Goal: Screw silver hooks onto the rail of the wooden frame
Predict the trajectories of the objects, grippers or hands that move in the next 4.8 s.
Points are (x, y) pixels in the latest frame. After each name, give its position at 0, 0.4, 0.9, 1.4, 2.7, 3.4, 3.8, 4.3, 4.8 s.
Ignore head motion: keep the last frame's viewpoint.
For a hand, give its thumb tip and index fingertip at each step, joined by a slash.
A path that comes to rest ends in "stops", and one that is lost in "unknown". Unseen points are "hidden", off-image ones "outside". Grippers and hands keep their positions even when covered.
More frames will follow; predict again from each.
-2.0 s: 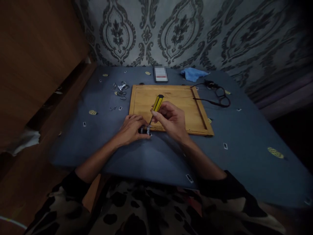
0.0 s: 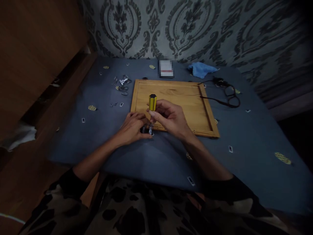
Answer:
yellow and black screwdriver: (153, 108) (154, 107) (161, 106) (159, 108) (158, 109) (161, 109) (160, 110) (162, 108) (161, 113)
right hand: (145, 114)/(150, 111) (146, 111)/(154, 109) (153, 111)/(160, 108) (151, 113)/(159, 110) (149, 117)/(154, 116) (150, 114)/(157, 112) (149, 115)/(156, 114) (151, 115)/(156, 112) (150, 122)/(154, 117)

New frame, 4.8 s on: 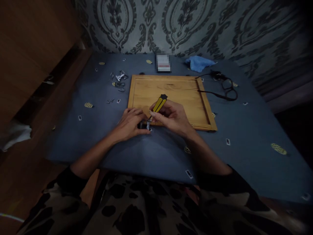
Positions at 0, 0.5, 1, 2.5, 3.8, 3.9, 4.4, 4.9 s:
yellow and black screwdriver: (157, 107) (157, 105) (165, 101) (154, 104) (163, 100) (164, 100) (163, 101) (159, 101)
right hand: (146, 116)/(151, 111) (147, 111)/(152, 111) (153, 104)/(160, 108) (148, 112)/(150, 112) (153, 105)/(160, 108) (153, 105)/(160, 108) (152, 107)/(157, 108) (149, 109)/(154, 108)

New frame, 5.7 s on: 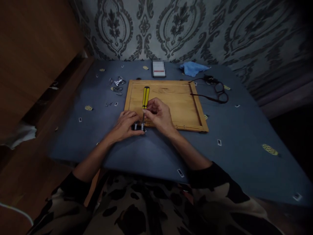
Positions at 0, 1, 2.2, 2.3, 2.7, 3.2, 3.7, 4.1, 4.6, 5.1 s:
yellow and black screwdriver: (145, 102) (152, 103) (144, 103) (147, 103) (152, 104) (151, 105) (148, 108) (148, 107) stops
right hand: (140, 109)/(147, 107) (145, 108)/(146, 109) (137, 107)/(145, 109) (139, 107)/(147, 108) (143, 108)/(150, 107) (142, 110)/(148, 108) (141, 116)/(143, 114) (138, 112)/(148, 113) (141, 110)/(150, 111) (140, 112)/(147, 110)

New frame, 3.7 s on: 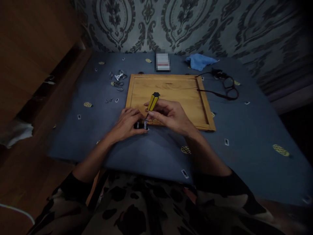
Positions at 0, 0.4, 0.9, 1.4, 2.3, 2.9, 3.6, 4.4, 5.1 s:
yellow and black screwdriver: (152, 105) (152, 104) (155, 102) (154, 102) (162, 100) (154, 104) stops
right hand: (145, 114)/(146, 112) (141, 109)/(152, 111) (144, 107)/(153, 108) (143, 109)/(151, 108) (148, 104)/(158, 108) (142, 109)/(152, 109) (142, 110)/(153, 113) (143, 110)/(152, 111) (144, 111)/(147, 115)

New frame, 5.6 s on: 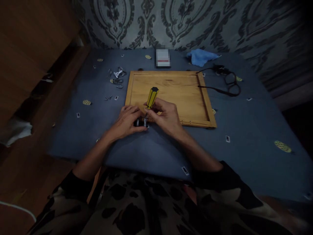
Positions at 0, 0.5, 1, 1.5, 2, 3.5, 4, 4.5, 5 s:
yellow and black screwdriver: (151, 101) (146, 100) (142, 108) (142, 108) (142, 108) (135, 79) (142, 93) (144, 96) (144, 97)
left hand: (148, 128)/(145, 117) (149, 129)/(145, 118) (148, 128)/(147, 117) (148, 128)/(147, 117) (148, 128)/(147, 117) (141, 78)/(133, 77) (148, 88)/(140, 90) (150, 93)/(143, 95) (149, 91)/(142, 93)
right hand: (143, 108)/(144, 110) (150, 106)/(147, 104) (150, 115)/(145, 114) (151, 125)/(142, 120) stops

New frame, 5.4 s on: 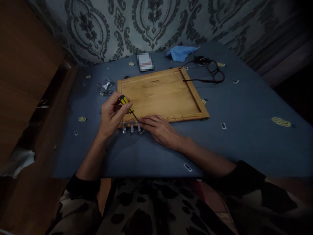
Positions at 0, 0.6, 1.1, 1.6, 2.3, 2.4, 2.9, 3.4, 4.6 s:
left hand: (133, 102)/(129, 103) (133, 104)/(132, 102) (136, 89)/(131, 107) (136, 91)/(133, 105) (139, 105)/(129, 99) (140, 106)/(130, 100) (140, 107)/(133, 101) (135, 94)/(140, 99) (117, 80)/(122, 102)

